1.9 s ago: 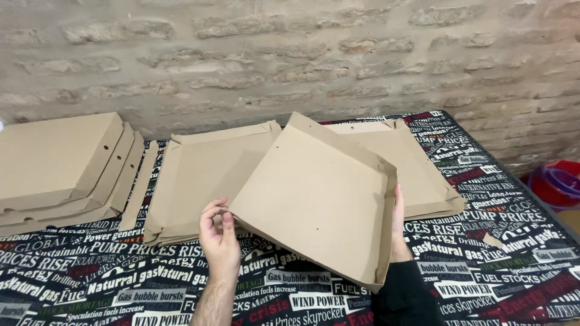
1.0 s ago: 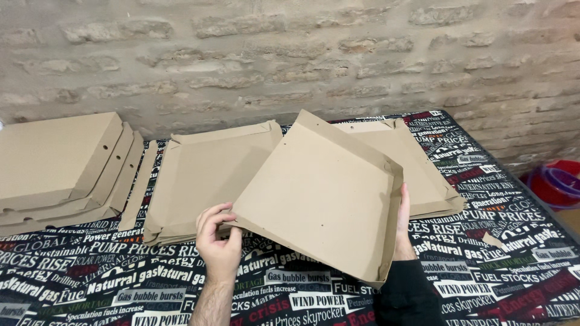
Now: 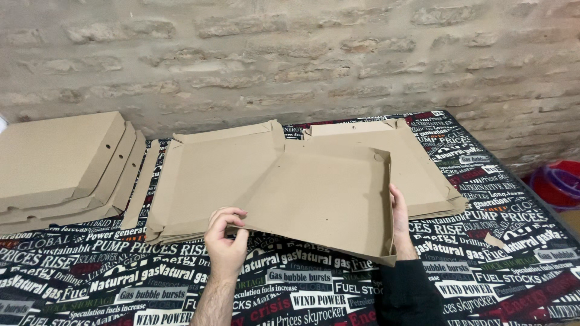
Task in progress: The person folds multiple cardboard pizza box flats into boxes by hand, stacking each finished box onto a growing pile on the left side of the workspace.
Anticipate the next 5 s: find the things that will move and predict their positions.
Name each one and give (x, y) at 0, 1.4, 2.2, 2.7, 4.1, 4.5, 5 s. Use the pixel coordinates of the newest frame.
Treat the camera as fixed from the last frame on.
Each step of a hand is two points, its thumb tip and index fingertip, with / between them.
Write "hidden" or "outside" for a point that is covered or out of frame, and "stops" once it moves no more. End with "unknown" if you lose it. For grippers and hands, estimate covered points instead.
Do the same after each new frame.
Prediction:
brown cardboard pizza box base: (324, 200) (278, 198) (270, 194) (268, 192) (261, 170) (261, 171) (280, 185)
left hand: (240, 229)/(242, 229) (207, 205)/(213, 206) (196, 212)/(188, 208) (194, 208)/(188, 207) (199, 213)/(189, 208) (193, 216)/(184, 211) (188, 212)/(201, 207)
right hand: (389, 184)/(374, 183) (361, 190)/(354, 188) (348, 196)/(341, 188) (349, 195)/(342, 186) (331, 208)/(336, 191) (332, 206)/(337, 189) (367, 192)/(365, 181)

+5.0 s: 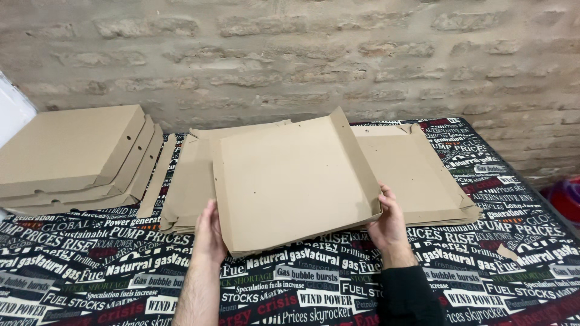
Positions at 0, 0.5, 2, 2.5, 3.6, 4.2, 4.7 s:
brown cardboard pizza box base: (292, 184) (290, 177) (280, 196) (267, 194) (250, 203) (244, 203) (241, 200)
left hand: (201, 205)/(214, 201) (234, 204)/(233, 203) (205, 207)/(209, 201) (213, 217)/(211, 217) (310, 251)/(293, 258) (308, 251)/(293, 253) (334, 228)/(334, 221)
right hand: (379, 195)/(377, 184) (386, 196)/(373, 196) (345, 203)/(348, 186) (329, 206)/(333, 193) (349, 197)/(348, 190) (365, 218)/(372, 209) (388, 207)/(387, 196)

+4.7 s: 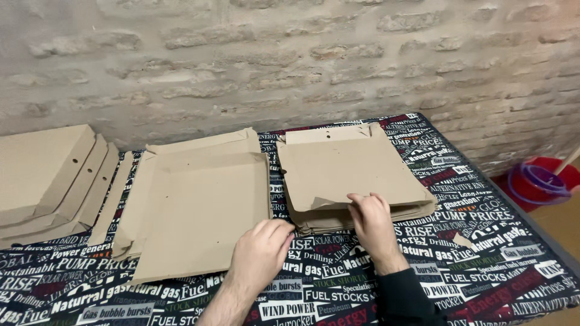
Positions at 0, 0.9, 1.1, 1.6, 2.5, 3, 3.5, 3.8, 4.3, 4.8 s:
brown cardboard pizza box lid: (349, 170) (359, 177) (360, 176) (361, 177) (340, 170) (290, 197) (265, 178) (268, 180) (257, 189) (265, 219)
left hand: (293, 238)/(292, 230) (309, 207)/(310, 206) (316, 209)/(317, 208) (322, 217)/(321, 200) (249, 216)/(248, 206) (199, 232)/(194, 223) (182, 220)/(140, 204) (222, 220)/(205, 208) (205, 221)/(192, 210) (182, 231)/(198, 211)
right hand: (349, 209)/(347, 198) (348, 210)/(347, 197) (347, 210)/(346, 198) (346, 211)/(346, 199) (361, 205)/(353, 205) (372, 200)/(354, 196) (331, 195)/(321, 184) (313, 205)/(318, 192) (363, 203)/(314, 179) (342, 197)/(333, 202)

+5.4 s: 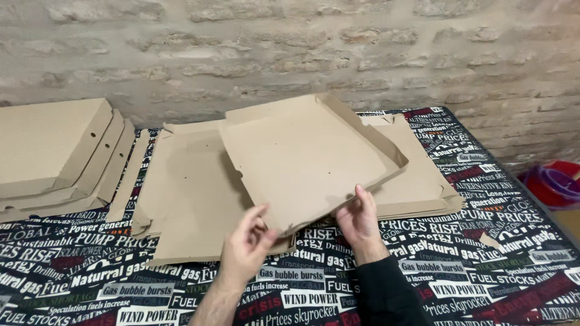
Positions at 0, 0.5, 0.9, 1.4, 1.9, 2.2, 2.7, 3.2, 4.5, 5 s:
brown cardboard pizza box base: (222, 204) (222, 204) (222, 204) (222, 204) (222, 204) (222, 204) (222, 204) (222, 204) (233, 193) (233, 197)
brown cardboard pizza box lid: (306, 163) (312, 163) (315, 158) (318, 152) (302, 152) (287, 156) (302, 188) (360, 154) (269, 105) (213, 119)
left hand: (264, 226)/(257, 203) (286, 235)/(287, 227) (285, 234)/(284, 228) (283, 235)/(283, 229) (250, 214)/(238, 198) (226, 208)/(223, 194) (212, 206)/(214, 202) (106, 231)/(113, 229) (191, 259)/(184, 251) (192, 259)/(184, 252)
right hand: (357, 187)/(355, 183) (365, 183)/(360, 180) (355, 187)/(352, 185) (355, 189)/(356, 193) (343, 202)/(335, 178) (410, 190)/(359, 160) (377, 180)/(362, 185) (406, 179)/(400, 175) (281, 116)/(290, 94) (223, 134)/(230, 110)

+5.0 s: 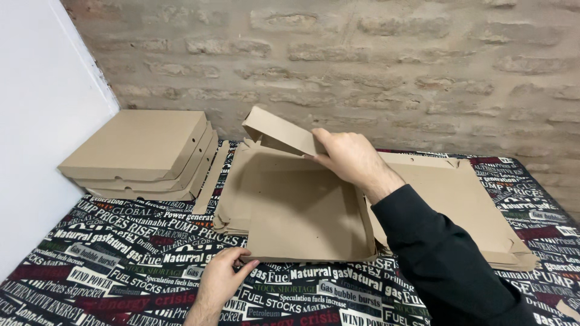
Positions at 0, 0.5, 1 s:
brown cardboard pizza box base: (308, 213) (304, 216) (279, 246)
brown cardboard pizza box lid: (304, 143) (289, 166) (298, 197)
left hand: (256, 262)/(250, 254) (256, 262)/(247, 248) (248, 251)/(242, 246)
right hand: (311, 156)/(319, 137) (294, 181)/(297, 160) (301, 233)/(291, 212)

